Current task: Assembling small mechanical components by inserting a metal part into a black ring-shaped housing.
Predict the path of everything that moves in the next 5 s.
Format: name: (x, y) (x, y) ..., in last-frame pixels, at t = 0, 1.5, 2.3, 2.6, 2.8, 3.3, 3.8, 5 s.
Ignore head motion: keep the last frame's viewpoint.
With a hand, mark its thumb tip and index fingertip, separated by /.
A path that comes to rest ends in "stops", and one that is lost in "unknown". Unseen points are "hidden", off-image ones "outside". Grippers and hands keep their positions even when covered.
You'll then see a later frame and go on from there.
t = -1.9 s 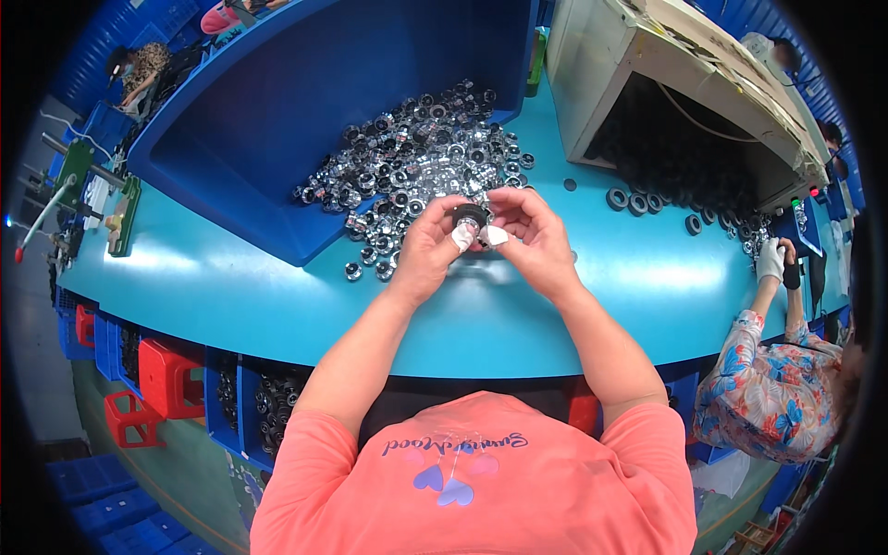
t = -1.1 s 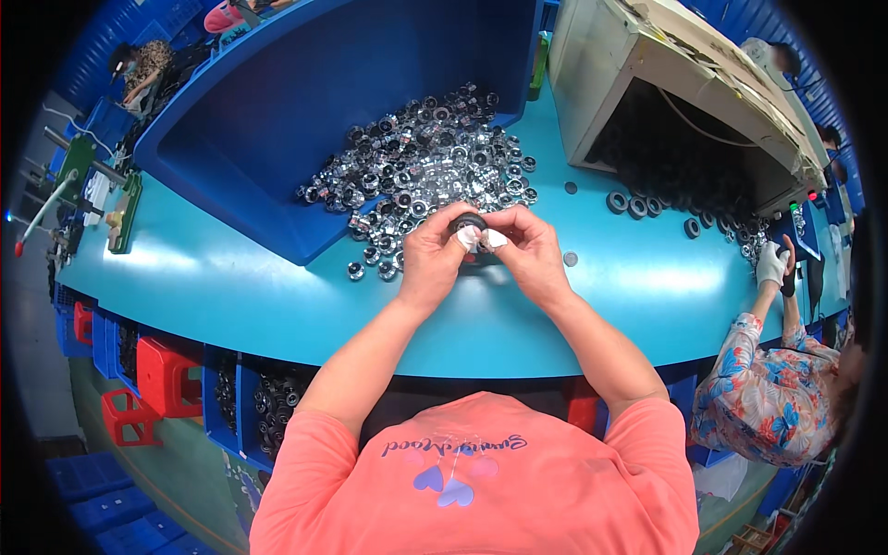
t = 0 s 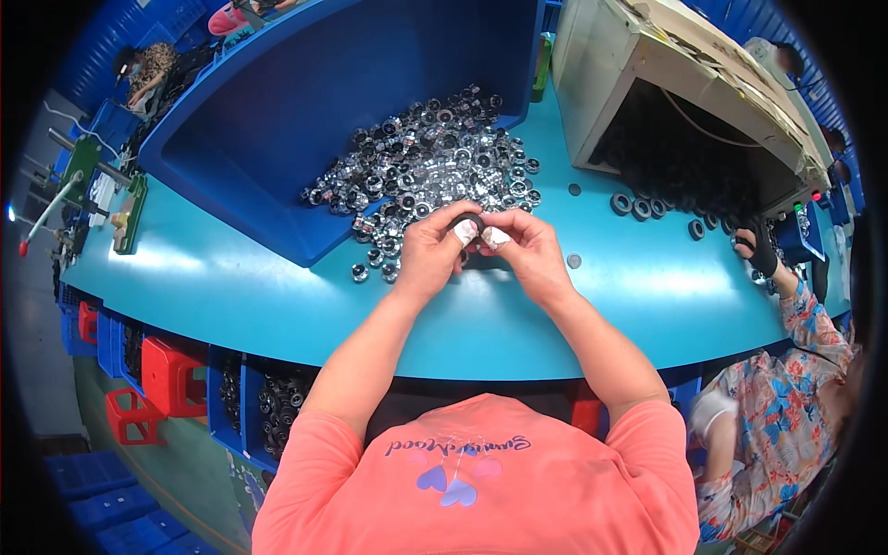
black rubber ring: (468, 226) (476, 227) (267, 376) hidden hidden hidden hidden hidden
chrome metal hub: (469, 230) (476, 227) (267, 375) hidden hidden hidden hidden hidden
black rubber ring: (620, 204) (620, 204) (626, 204) (589, 199) (506, 243) (481, 219) (473, 218) (475, 226)
left hand: (473, 228)/(480, 211) (498, 247)/(488, 207) (288, 385)/(273, 365) (306, 389)/(290, 362) (438, 287)/(443, 253) (457, 208)/(484, 192) (464, 220)/(476, 194) (486, 247)/(478, 208)
right hand: (487, 234)/(482, 222) (493, 220)/(485, 217) (619, 207)/(629, 188) (581, 215)/(583, 185) (511, 249)/(504, 210) (563, 205)/(558, 182) (571, 201)/(570, 183) (514, 235)/(514, 210)

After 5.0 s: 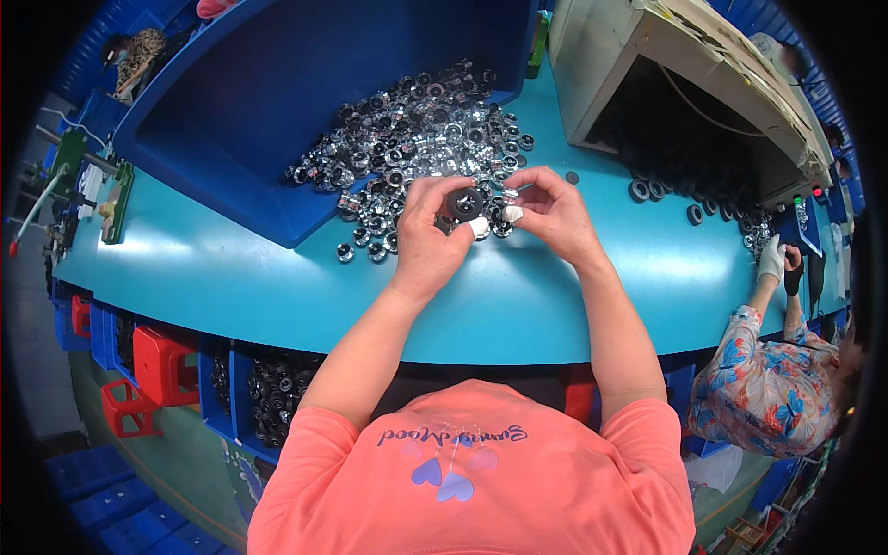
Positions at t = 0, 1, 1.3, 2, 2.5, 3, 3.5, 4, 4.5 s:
black rubber ring: (465, 204) (474, 199) (478, 201) (468, 210) (460, 210) (461, 207) (487, 209) stops
chrome metal hub: (511, 197) (493, 204) (489, 207) (464, 210) (461, 213) (459, 210) (486, 209) (484, 204) (483, 211)
left hand: (477, 226)/(469, 185) (464, 208)/(477, 178) (478, 214)/(481, 183) (461, 203)/(478, 194) (467, 204)/(474, 193) (463, 204)/(471, 185) (487, 232)/(483, 178) (492, 227)/(489, 182) (494, 231)/(487, 191)
right hand: (507, 213)/(507, 188) (493, 223)/(494, 188) (491, 221)/(495, 193) (496, 213)/(488, 190) (477, 228)/(474, 210) (481, 225)/(475, 204) (486, 213)/(482, 194) (502, 193)/(485, 193) (492, 210)/(486, 196)

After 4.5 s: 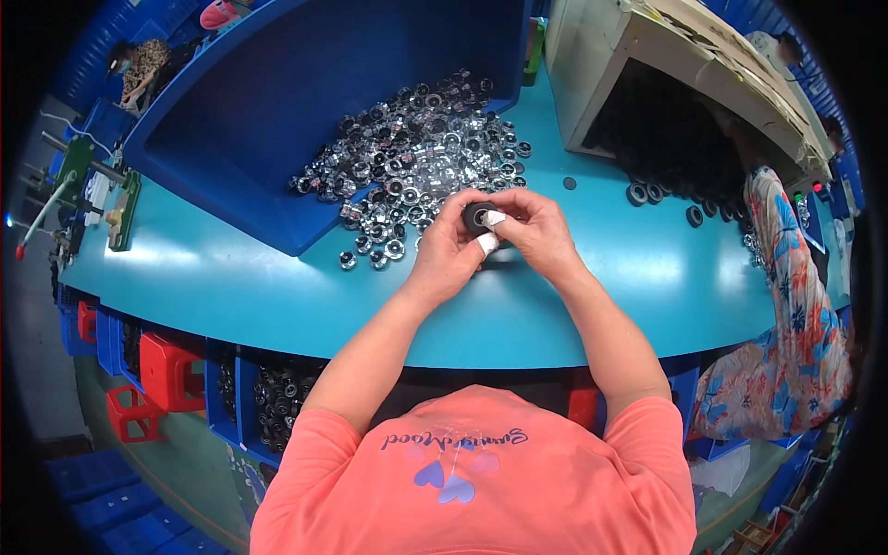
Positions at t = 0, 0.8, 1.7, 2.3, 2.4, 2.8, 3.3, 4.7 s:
black rubber ring: hidden hidden (494, 196) (458, 212) (458, 212) (463, 211) stops
chrome metal hub: hidden hidden hidden hidden (518, 186) (522, 179) (490, 213) (481, 206)
left hand: (492, 237)/(484, 198) (448, 259)/(423, 216) (459, 218)/(473, 200) (434, 195)/(472, 183) (432, 194)/(472, 184) (433, 193)/(476, 182) (436, 197)/(470, 185) (459, 208)/(474, 184)
right hand: (490, 217)/(484, 202) (523, 193)/(517, 182) (507, 219)/(506, 200) (525, 201)/(514, 175) (525, 201)/(516, 177) (512, 195)/(516, 169) (488, 217)/(493, 191) (481, 226)/(486, 193)

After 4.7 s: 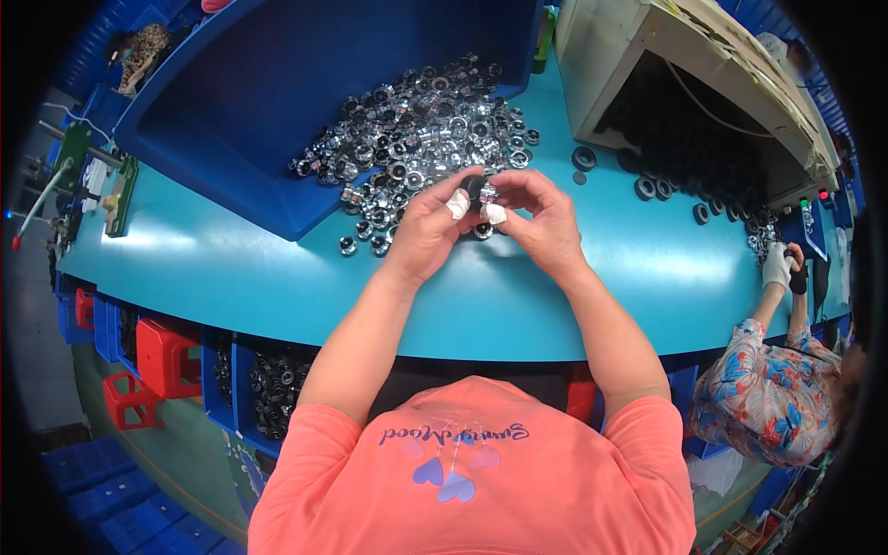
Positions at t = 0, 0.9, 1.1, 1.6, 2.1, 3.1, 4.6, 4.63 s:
black rubber ring: (472, 191) (475, 192) (477, 190) (463, 200) (466, 196) (480, 200) (276, 373) (275, 388)
chrome metal hub: (488, 193) (479, 195) (482, 195) (464, 204) (467, 202) (480, 202) (276, 373) (275, 388)
left hand: (466, 194)/(481, 171) (460, 197)/(480, 174) (469, 196)/(483, 174) (472, 203)/(479, 182) (473, 199)/(479, 177) (490, 223)/(486, 173) (291, 379)/(273, 357) (282, 392)/(267, 371)
right hand: (487, 214)/(493, 181) (493, 215)/(490, 194) (495, 214)/(491, 197) (487, 213)/(483, 186) (488, 207)/(481, 188) (486, 206)/(484, 192) (582, 166)/(597, 148) (580, 167)/(596, 148)

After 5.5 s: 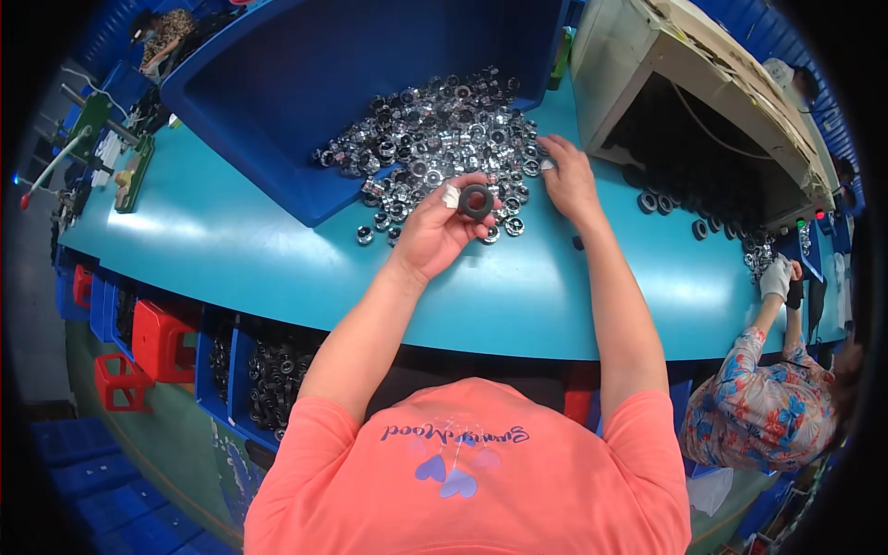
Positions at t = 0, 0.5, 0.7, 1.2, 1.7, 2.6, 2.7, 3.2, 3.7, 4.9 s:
black rubber ring: (476, 201) (473, 196) (472, 196) (453, 194) (455, 195) (461, 189) (461, 190) (462, 190) (465, 194) (467, 205)
chrome metal hub: hidden (552, 158) (542, 149) (503, 176) (489, 191) (469, 196) (470, 197) (463, 195) (466, 197) (467, 209)
left hand: (454, 186)/(483, 178) (451, 185)/(478, 176) (452, 187)/(463, 179) (422, 178)/(456, 188) (429, 183)/(456, 191) (461, 192)/(470, 179) (466, 196)/(471, 182) (463, 193)/(471, 176) (466, 195)/(475, 182) (463, 217)/(471, 184)
right hand: (550, 165)/(543, 141) (551, 167)/(550, 151) (537, 161)/(540, 150) (509, 181)/(504, 164) (490, 205)/(482, 174) (480, 209)/(475, 188) (478, 210)/(474, 189) (471, 206)/(471, 175) (475, 205)/(476, 185) (462, 206)/(463, 190)

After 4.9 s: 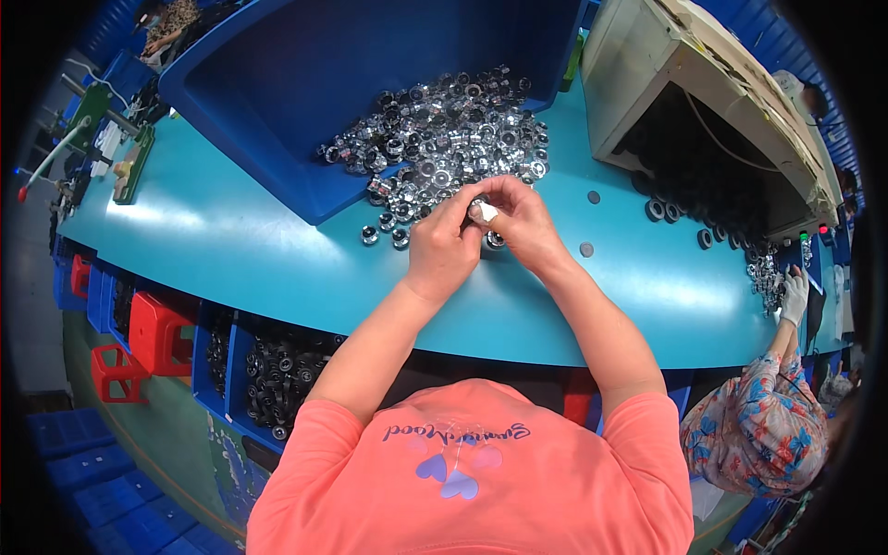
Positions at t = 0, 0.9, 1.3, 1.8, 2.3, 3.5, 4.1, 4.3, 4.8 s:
black rubber ring: (479, 208) (476, 205) (477, 207) (464, 205) (469, 207) (466, 194) (457, 196) (463, 196) (464, 191)
chrome metal hub: (477, 211) (475, 206) (484, 207) (476, 206) (480, 213) (465, 197) (458, 198) (462, 197) (465, 193)
left hand: (473, 220)/(483, 185) (472, 219)/(474, 178) (486, 227)/(482, 185) (471, 215)/(468, 182) (477, 222)/(475, 184) (467, 197)/(476, 178) (464, 191)/(471, 177) (465, 191)/(474, 177) (473, 201)/(470, 168)

